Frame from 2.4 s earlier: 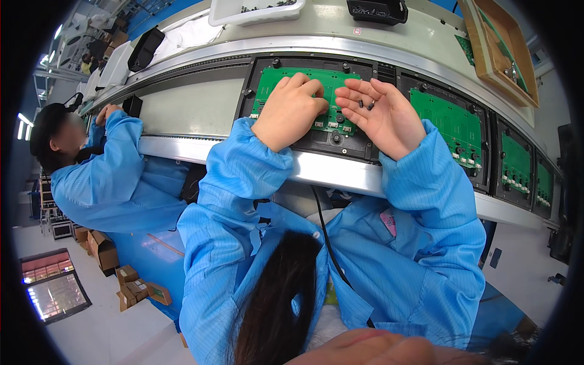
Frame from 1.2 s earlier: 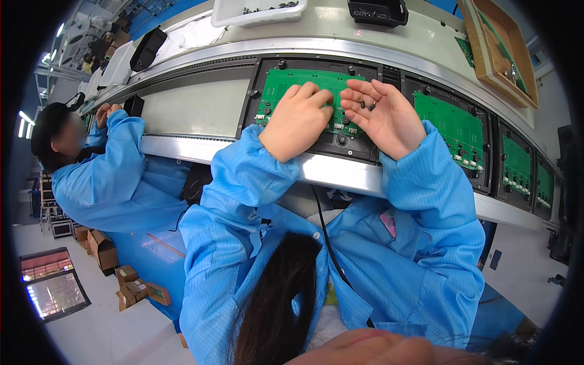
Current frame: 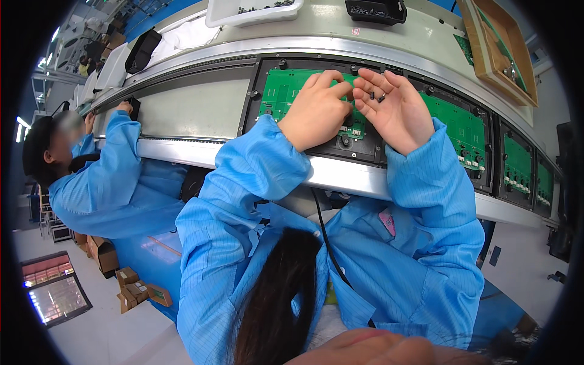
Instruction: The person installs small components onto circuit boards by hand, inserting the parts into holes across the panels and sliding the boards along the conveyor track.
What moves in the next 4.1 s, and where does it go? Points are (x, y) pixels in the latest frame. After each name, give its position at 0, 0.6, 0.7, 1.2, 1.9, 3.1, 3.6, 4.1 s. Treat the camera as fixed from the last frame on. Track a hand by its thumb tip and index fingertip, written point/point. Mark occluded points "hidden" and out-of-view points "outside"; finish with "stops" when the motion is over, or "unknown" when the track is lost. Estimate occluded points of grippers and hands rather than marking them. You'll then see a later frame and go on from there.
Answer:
small black capacitor: (381, 99) (380, 95) (377, 95) (365, 98) hidden (362, 97) (360, 97) (357, 97)
left hand: (344, 113)/(347, 109) (341, 102)/(342, 97) (340, 90)/(338, 87) (349, 98)/(346, 91) (294, 105)/(296, 101) (299, 108)/(299, 105) stops
right hand: (389, 72)/(361, 70) (386, 68)/(358, 67) (385, 67)/(354, 68) (376, 71)/(340, 76) unknown

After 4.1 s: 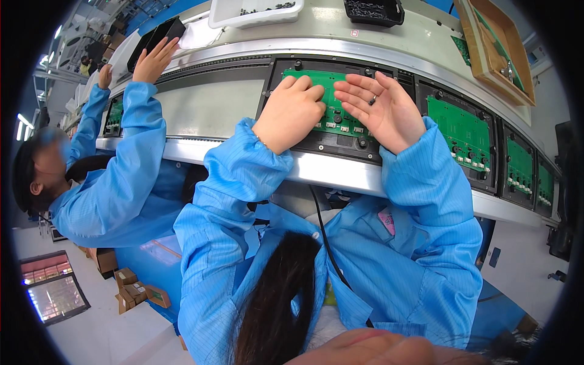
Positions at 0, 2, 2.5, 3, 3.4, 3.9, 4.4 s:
small black capacitor: (372, 101) (363, 101) (361, 101) (359, 101) (352, 100) (336, 101) (320, 102)
left hand: (316, 110)/(315, 108) (312, 128)/(311, 99) (312, 132)/(311, 114) (309, 133)/(308, 113) (324, 118)/(322, 102) (339, 112)/(344, 101) (311, 107)/(313, 102)

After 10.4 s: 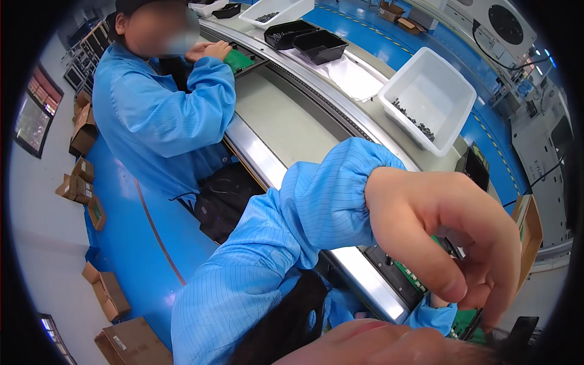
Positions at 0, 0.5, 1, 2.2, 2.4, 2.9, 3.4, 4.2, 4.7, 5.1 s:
left hand: (447, 297)/(480, 310) (452, 325)/(474, 337) (455, 336)/(469, 345) (506, 261)/(486, 260) (494, 265)/(469, 259) (460, 315)/(453, 281) (461, 312)/(455, 281) (457, 327)/(449, 290) (452, 327)/(439, 296) (463, 325)/(444, 294)
right hand: (451, 258)/(458, 252) (451, 264)/(457, 258) (456, 271)/(461, 264) (457, 276)/(459, 268) (451, 271)/(453, 263) (445, 273)/(447, 264) (454, 270)/(451, 261) (444, 274)/(450, 263) (442, 276)/(452, 262) (438, 278)/(452, 260)

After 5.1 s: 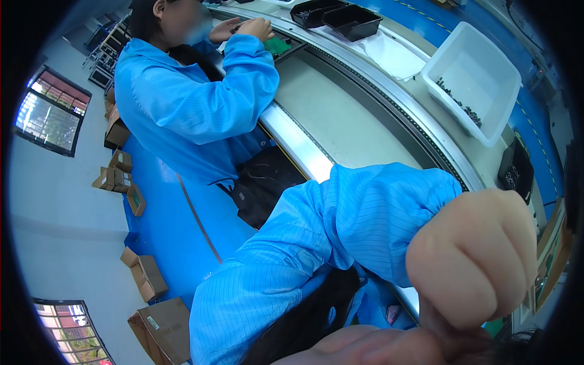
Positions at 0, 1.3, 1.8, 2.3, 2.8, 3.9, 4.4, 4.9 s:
left hand: (468, 357)/(462, 321) (499, 320)/(479, 305) (493, 342)/(471, 325) outside/(447, 348) outside/(439, 353) (478, 301)/(452, 296) (453, 317)/(429, 309) (460, 352)/(429, 337)

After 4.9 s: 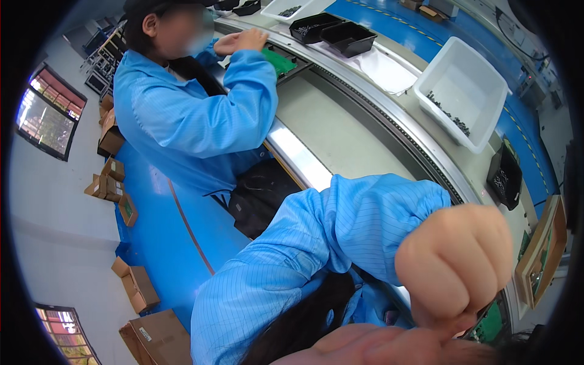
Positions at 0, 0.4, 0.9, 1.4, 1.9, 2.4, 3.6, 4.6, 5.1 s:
left hand: (471, 323)/(439, 315) (482, 309)/(449, 303) (494, 266)/(460, 270) (498, 301)/(467, 297) (512, 297)/(489, 292) unknown

